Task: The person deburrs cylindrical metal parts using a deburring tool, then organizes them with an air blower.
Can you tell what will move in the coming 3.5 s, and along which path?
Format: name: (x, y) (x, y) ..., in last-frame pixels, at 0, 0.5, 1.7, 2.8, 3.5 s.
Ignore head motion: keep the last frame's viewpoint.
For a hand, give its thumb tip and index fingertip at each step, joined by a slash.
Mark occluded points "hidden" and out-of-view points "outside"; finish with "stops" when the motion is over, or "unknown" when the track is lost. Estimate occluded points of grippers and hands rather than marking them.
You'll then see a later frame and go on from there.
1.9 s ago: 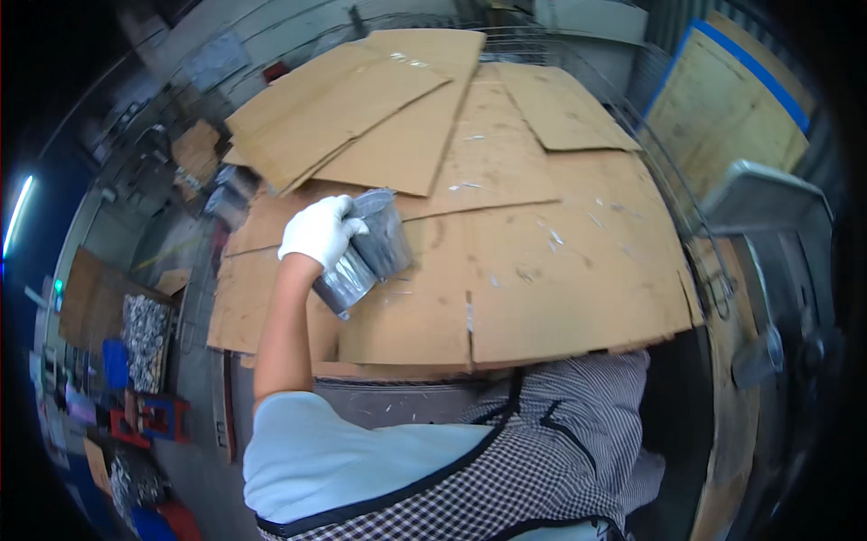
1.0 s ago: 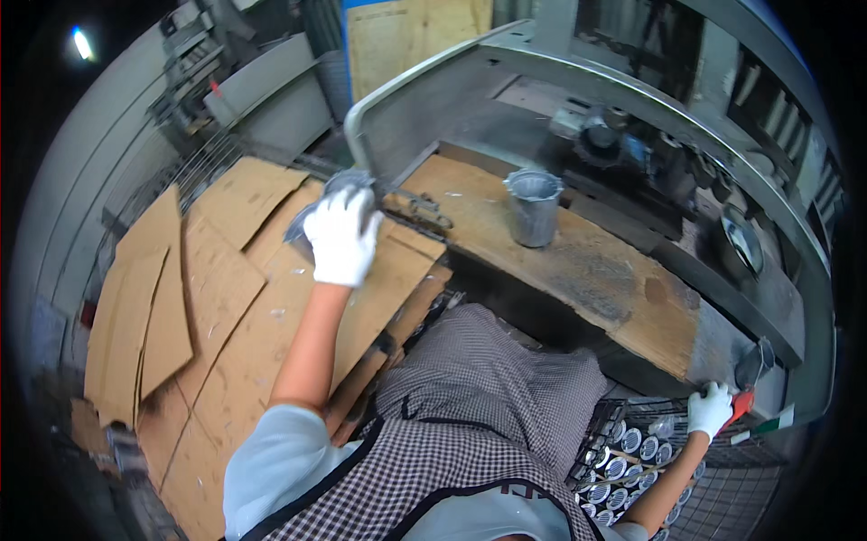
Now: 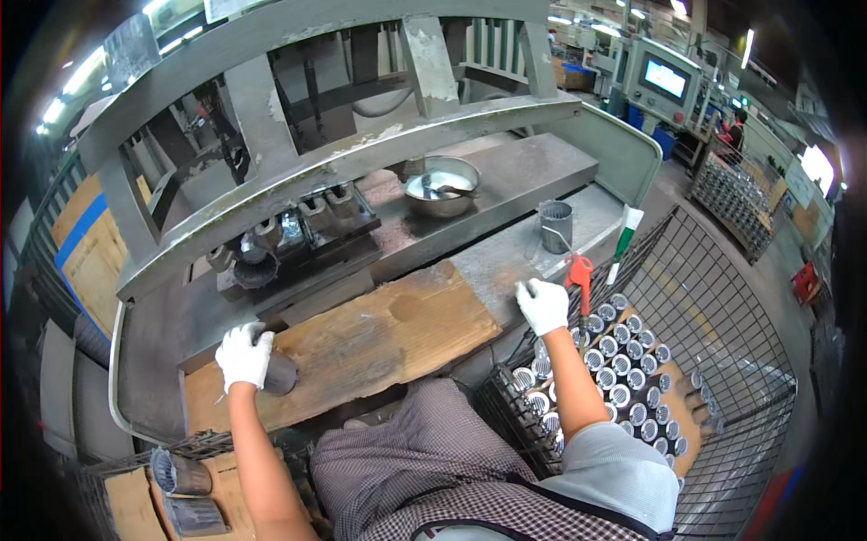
gray finned metal cylinder: (271, 369) (272, 368) (267, 371) (213, 288) (213, 288)
gray finned metal cylinder: (253, 264) (253, 264) (253, 264) (207, 275) (287, 219)
gray finned metal cylinder: (329, 216) (329, 216) (329, 216) (345, 347) (348, 346)
left hand: (267, 338)/(258, 331) (266, 332)/(256, 326) (268, 330)/(257, 332) (231, 266)/(227, 275) (263, 273)/(244, 281)
right hand: (516, 286)/(529, 296) (515, 281)/(525, 290) (502, 265)/(510, 266) (345, 361)/(348, 330) (308, 251)/(328, 241)

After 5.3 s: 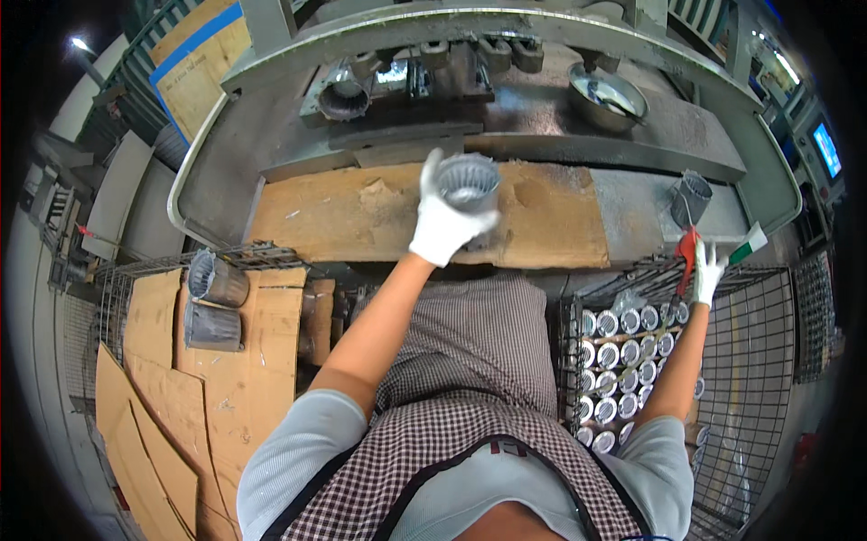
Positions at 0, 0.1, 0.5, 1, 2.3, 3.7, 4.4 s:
gray finned metal cylinder: (467, 189) (478, 185) (479, 203) (464, 205) (399, 200) (410, 210) (409, 213)
red air blow gun: (688, 246) (684, 242) (559, 280) (498, 264) (707, 233) (693, 253) (693, 253)
small dark-handled brush: (616, 108) (616, 108) (616, 108) (616, 108) (616, 108) (598, 113) (577, 33)
left hand: (494, 212)/(435, 153) (500, 208)/(457, 150) (493, 229)/(510, 184) (475, 228)/(467, 187) (348, 175)/(328, 151) (446, 175)/(428, 173) (449, 169)/(433, 155)
right hand: (697, 245)/(712, 243) (670, 241)/(696, 235) (543, 284)/(557, 259) (497, 276)/(514, 254) (682, 219)/(694, 227) (615, 140)/(618, 131) (597, 45)/(606, 44)

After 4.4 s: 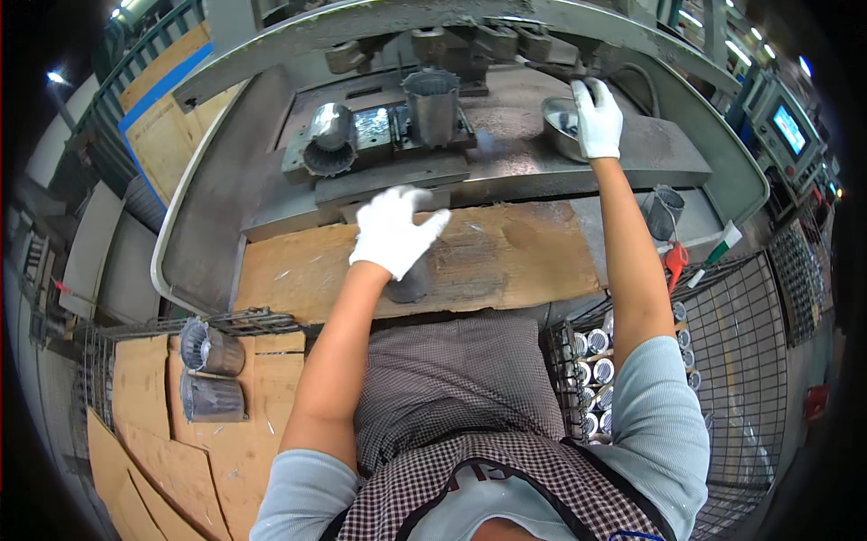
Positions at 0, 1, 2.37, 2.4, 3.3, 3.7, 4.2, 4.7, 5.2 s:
gray finned metal cylinder: (211, 349) (211, 349) (211, 349) (211, 349) (211, 349) (211, 349) (240, 347) (308, 269) (323, 260)
gray finned metal cylinder: (408, 268) (618, 321) (672, 454) (663, 433) hidden hidden hidden hidden hidden
left hand: (443, 220)/(424, 206) (595, 373)/(606, 328) (600, 250)/(597, 234) (600, 246)/(597, 229) (607, 290)/(603, 277) (358, 277)/(346, 270) (237, 345)/(225, 348) (291, 233)/(281, 239) (327, 242)/(306, 235)
right hand: (574, 83)/(580, 81) (664, 345)/(619, 307) (665, 435)/(663, 444) (655, 427)/(651, 435) (626, 240)/(628, 236) (629, 239)/(633, 238) (632, 237)/(638, 235) (630, 236)/(635, 238) (618, 244)/(624, 249)

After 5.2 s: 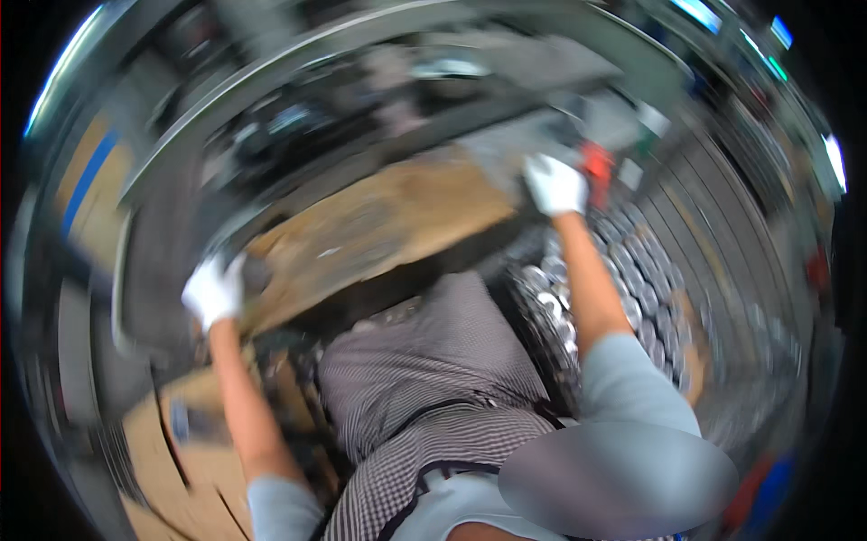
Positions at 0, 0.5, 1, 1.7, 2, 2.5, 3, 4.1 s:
gray finned metal cylinder: (244, 275) (226, 267) stops
left hand: (240, 257)/(223, 258) (289, 229)/(268, 211) (298, 241)/(280, 228) (292, 232)/(267, 215) (299, 236)/(280, 219) (292, 231)/(270, 213) (302, 237)/(286, 222) (318, 235)/(285, 215)

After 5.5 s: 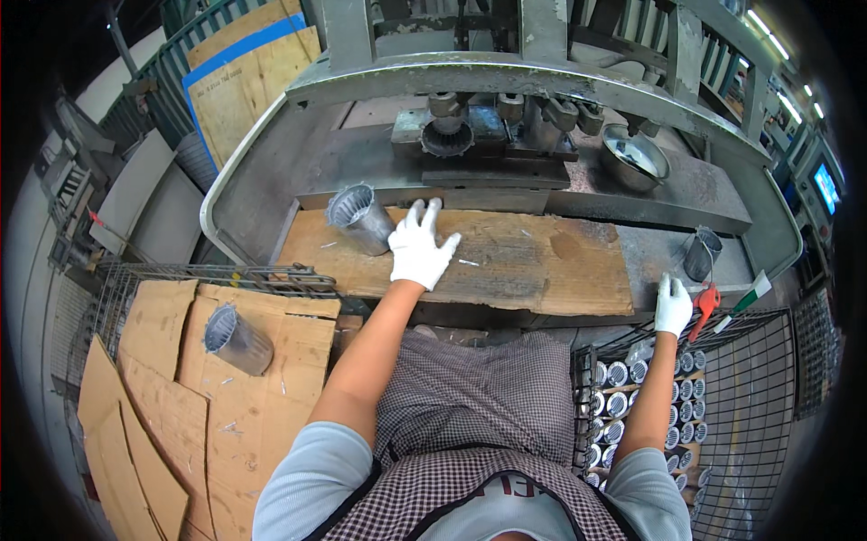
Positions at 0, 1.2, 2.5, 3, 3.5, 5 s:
gray finned metal cylinder: (360, 219) (360, 219) (360, 219) (360, 219) (360, 219) (396, 123)
gray finned metal cylinder: (447, 133) (447, 133) (447, 133) (408, 118) (506, 109) (504, 123)
gray finned metal cylinder: (540, 128) (540, 128) (542, 167) (505, 250) stops
left hand: (455, 237)/(436, 205) (460, 247)/(448, 232) (456, 227)/(451, 217) (436, 125)/(420, 128) (502, 125)/(475, 108) (437, 142)/(406, 138)
right hand: (666, 276)/(667, 286) (667, 276)/(669, 290) (541, 148)/(550, 146) (525, 228)/(539, 210) (504, 151)/(523, 151) (698, 303)/(716, 298)

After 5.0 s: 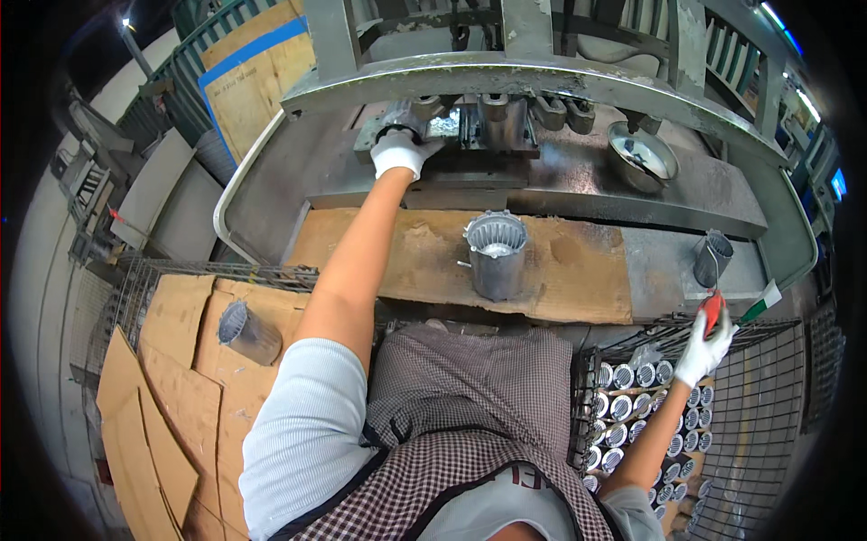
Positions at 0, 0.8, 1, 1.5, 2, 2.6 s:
gray finned metal cylinder: (496, 254) (535, 263) (522, 260) (507, 261) (477, 250) (463, 251)
red air blow gun: (711, 311) (598, 328) (552, 316) (556, 314) (595, 303) (719, 313)
left hand: (440, 143)/(411, 139) (542, 284)/(556, 241) (529, 278)/(531, 232) (521, 279)/(514, 237) (499, 276)/(473, 230) (446, 212)/(439, 189)
right hand: (704, 312)/(724, 308) (579, 333)/(599, 314) (534, 324)/(550, 310) (546, 323)/(568, 306) (581, 312)/(598, 294) (704, 317)/(725, 317)

